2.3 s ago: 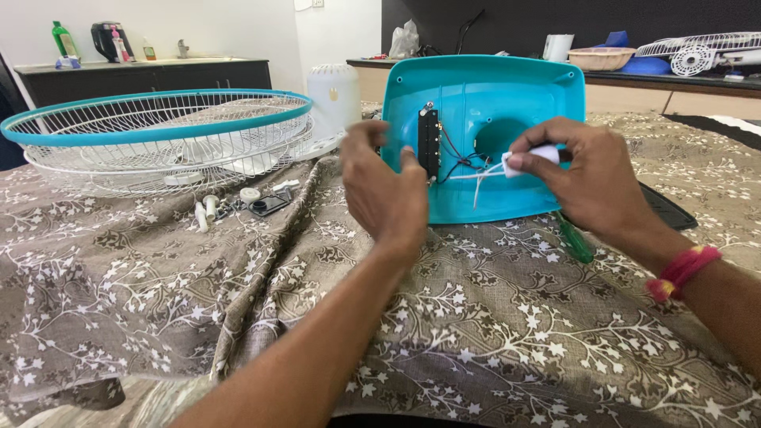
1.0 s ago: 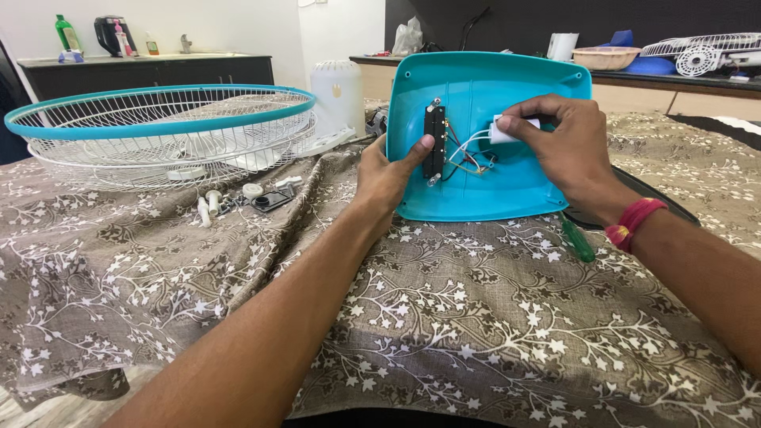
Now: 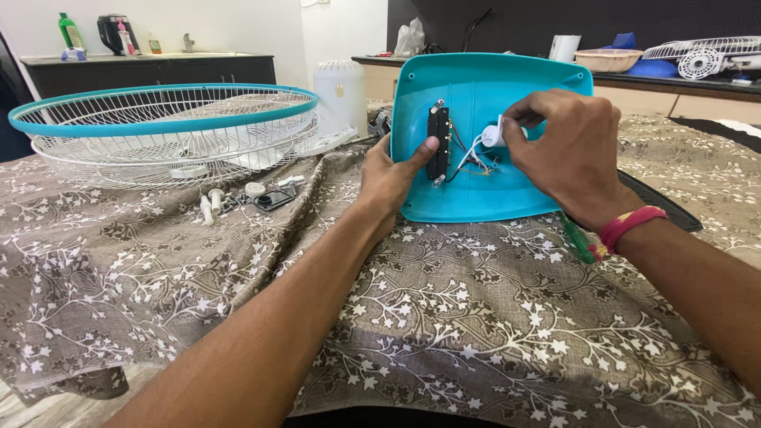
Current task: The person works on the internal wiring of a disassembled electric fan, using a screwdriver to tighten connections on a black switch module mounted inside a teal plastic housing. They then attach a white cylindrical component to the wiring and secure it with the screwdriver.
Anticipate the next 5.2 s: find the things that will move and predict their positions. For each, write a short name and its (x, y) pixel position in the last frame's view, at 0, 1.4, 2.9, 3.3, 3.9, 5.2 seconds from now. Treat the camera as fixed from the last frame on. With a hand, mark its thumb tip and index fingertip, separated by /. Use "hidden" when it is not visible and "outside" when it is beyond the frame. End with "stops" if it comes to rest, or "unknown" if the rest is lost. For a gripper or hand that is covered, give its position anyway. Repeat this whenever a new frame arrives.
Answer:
left hand: (437, 144)/(416, 135) (437, 143)/(418, 134) (441, 143)/(422, 140) (453, 160)/(424, 142) (457, 147)/(390, 124) (493, 158)/(496, 116)

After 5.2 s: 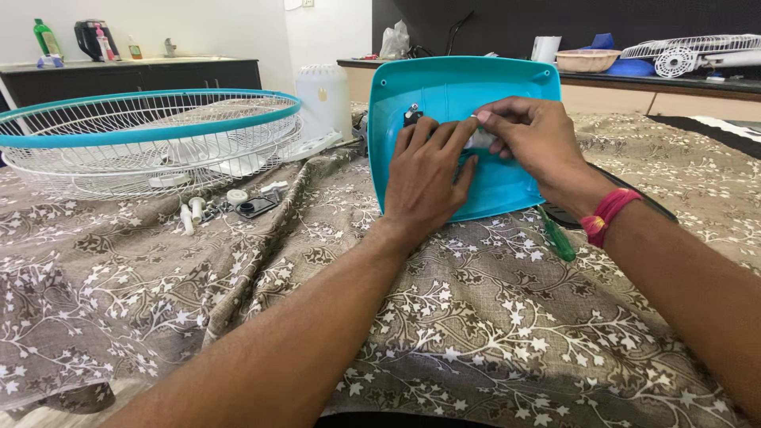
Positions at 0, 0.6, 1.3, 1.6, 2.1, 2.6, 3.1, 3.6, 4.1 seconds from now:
green-handled screwdriver: (556, 237) (556, 237) (528, 169) (562, 94) (539, 110) (529, 114) (528, 113) (524, 115) (523, 117)
left hand: (473, 160)/(474, 119) (457, 162)/(472, 122) (465, 161)/(466, 124) (459, 159)/(466, 124) (453, 163)/(467, 125) stops
right hand: (483, 117)/(478, 118) (510, 154)/(529, 166) (549, 168)/(545, 161) (561, 80)/(560, 83) (533, 98)/(539, 100) (517, 102)/(529, 107) (515, 100)/(527, 108) (510, 105)/(521, 108) (498, 117)/(516, 114)

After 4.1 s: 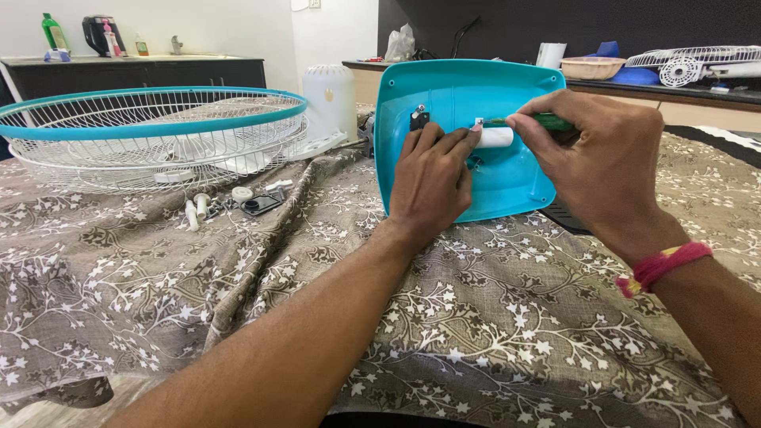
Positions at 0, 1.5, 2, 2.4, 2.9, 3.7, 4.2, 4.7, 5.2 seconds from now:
green-handled screwdriver: (535, 121) (574, 94) (570, 90) (560, 93) (535, 103) (524, 107) (528, 98) (518, 111) (521, 110)
right hand: (509, 120)/(527, 118) (564, 91)/(585, 74) (557, 88)/(590, 66) (544, 92)/(577, 74) (522, 101)/(541, 85) (515, 111)/(526, 81) (499, 103)/(524, 68) (496, 108)/(512, 97) (515, 110)/(524, 104)

